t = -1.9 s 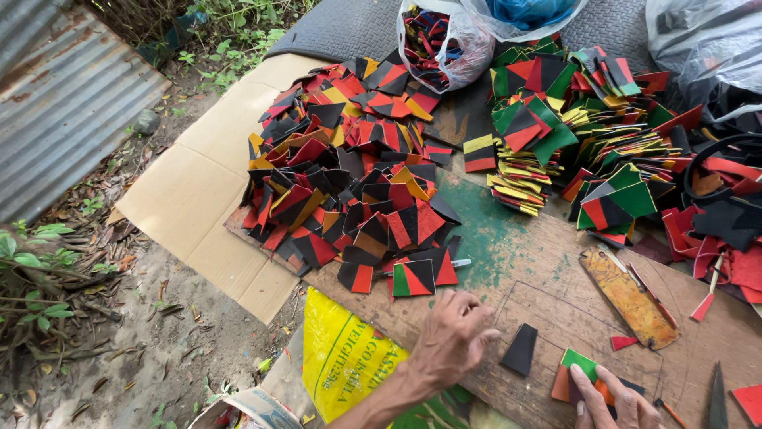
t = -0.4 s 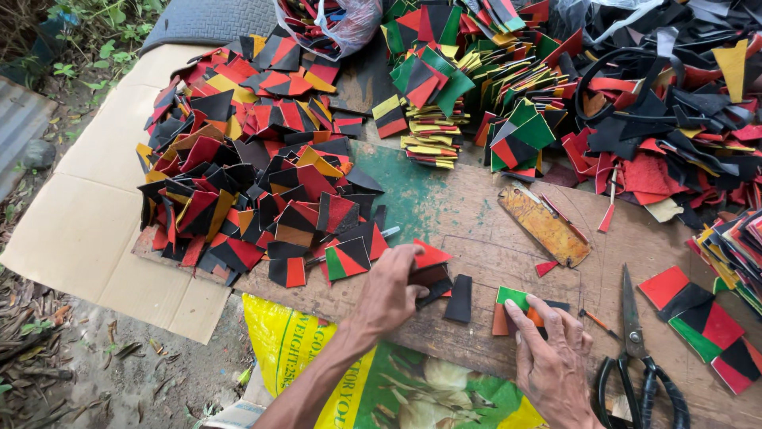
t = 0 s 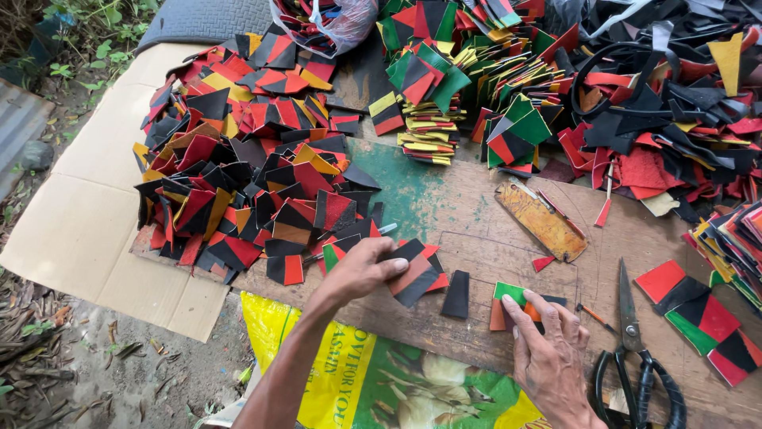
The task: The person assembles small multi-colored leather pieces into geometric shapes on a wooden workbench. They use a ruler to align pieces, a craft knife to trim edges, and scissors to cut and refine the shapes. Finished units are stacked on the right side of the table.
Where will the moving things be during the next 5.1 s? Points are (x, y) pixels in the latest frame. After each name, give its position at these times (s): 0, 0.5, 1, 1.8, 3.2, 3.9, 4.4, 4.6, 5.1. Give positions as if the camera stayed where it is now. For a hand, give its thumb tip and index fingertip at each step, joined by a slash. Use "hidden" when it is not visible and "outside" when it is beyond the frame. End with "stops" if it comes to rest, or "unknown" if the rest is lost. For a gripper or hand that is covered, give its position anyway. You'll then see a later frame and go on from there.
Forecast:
red and black leather patchwork piece: (416, 273) (423, 264) (423, 264) (385, 270) (372, 264) stops
black leather piece with brown stripe: hidden (374, 213) (370, 214) (370, 214) (481, 297) (481, 302) (469, 298) (471, 297) (476, 298)
left hand: (406, 265)/(397, 267) (374, 226)/(362, 191) (464, 304)/(468, 284) (379, 252)/(370, 227) (473, 303)/(474, 275) (466, 293)/(448, 300) (454, 281)/(442, 278) (458, 281)/(442, 273) (459, 283)/(442, 286)

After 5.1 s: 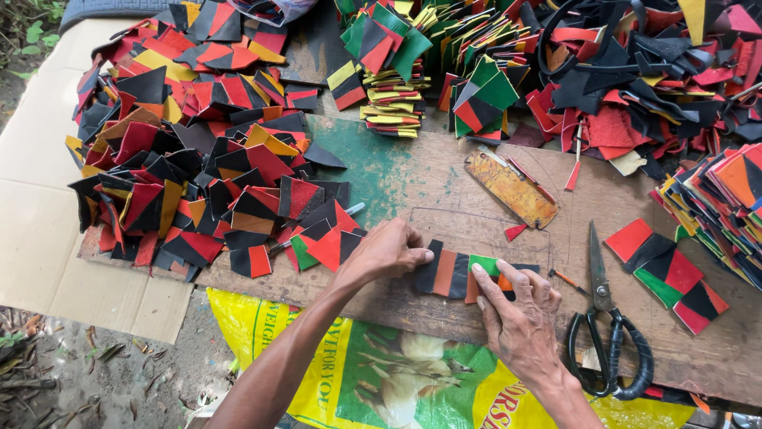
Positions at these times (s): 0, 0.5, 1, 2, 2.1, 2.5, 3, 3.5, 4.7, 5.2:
black leather piece with brown stripe: (443, 272) (443, 275) (466, 268) stops
worn yellow-brown rectangular template: (511, 189) (511, 189) (511, 189) (514, 181) (520, 182) (539, 225) (480, 261) (482, 275) stops
left hand: (429, 256)/(413, 260) (422, 252)/(410, 254) (370, 277)/(369, 254) (401, 255)/(405, 240) (399, 253)/(403, 236) (418, 222)/(421, 196) (436, 248)/(439, 239) (442, 261)/(442, 251) (446, 264)/(438, 257) (445, 264)/(434, 258)
right hand: (482, 302)/(477, 268) (507, 292)/(503, 263) (590, 278)/(592, 267) (527, 215)/(551, 189) (539, 204)/(552, 193) (595, 240)/(589, 219) (560, 271)/(565, 253) (541, 301)/(547, 278) (548, 301)/(542, 282) (528, 302)/(520, 279)

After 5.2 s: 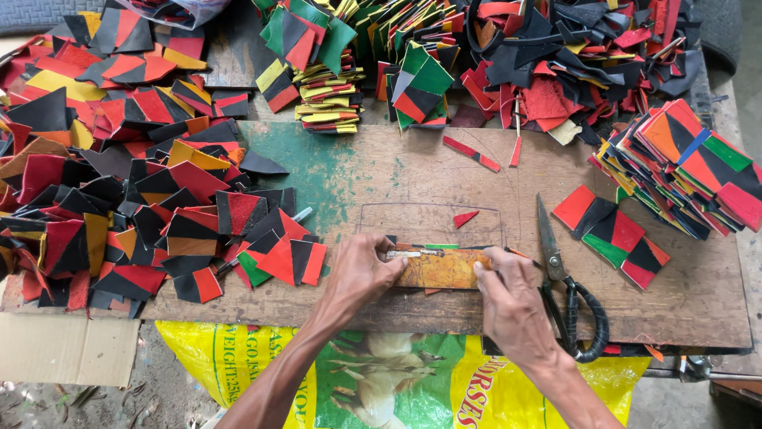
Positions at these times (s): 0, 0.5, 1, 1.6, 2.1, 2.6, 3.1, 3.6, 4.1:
black leather piece with brown stripe: (391, 242) (391, 242) (382, 262) (388, 252) (384, 246) (336, 239) (343, 245) (327, 254) (350, 272)
worn yellow-brown rectangular template: (441, 268) (432, 272) (426, 268) (428, 254) (423, 246) (422, 277) stops
large black-handled scissors: (556, 269) (556, 269) (556, 269) (556, 269) (556, 269) (556, 269) (556, 273) (579, 323) (454, 359)
left hand: (402, 260)/(391, 254) (361, 260)/(365, 256) (377, 270)/(378, 258) (380, 269)/(380, 267) (382, 269)/(377, 270) (328, 252)/(327, 258) (357, 250)/(350, 237) (357, 253)/(350, 228) (396, 269)/(385, 239)
right hand: (486, 286)/(475, 265) (466, 290)/(441, 260) (461, 293)/(425, 259) (454, 283)/(436, 261) (454, 281)/(441, 257) (525, 306)/(522, 286) (561, 344)/(587, 308) (575, 362)/(541, 364) (430, 401)/(442, 379)

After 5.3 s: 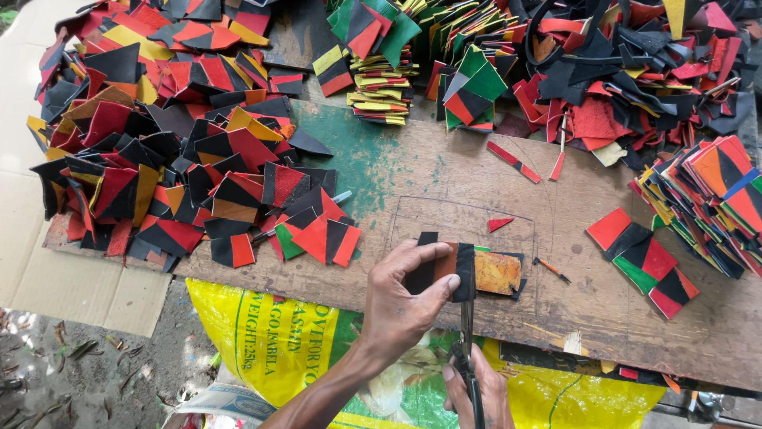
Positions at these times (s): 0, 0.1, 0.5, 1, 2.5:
black leather piece with brown stripe: (445, 268) (445, 269) (446, 268) (446, 269) (374, 230)
large black-handled scissors: (466, 352) (465, 352) (467, 350) (467, 347) (587, 304)
thin black leather offcut: hidden hidden hidden (467, 266) (449, 191)
left hand: (455, 282)/(450, 249) (455, 282)/(450, 249) (456, 281)/(451, 247) (456, 283)/(454, 251) (370, 236)/(365, 218)
right hand: (447, 366)/(450, 361) (446, 364)/(449, 360) (450, 363)/(448, 342) (449, 364)/(447, 362) (559, 326)/(608, 330)

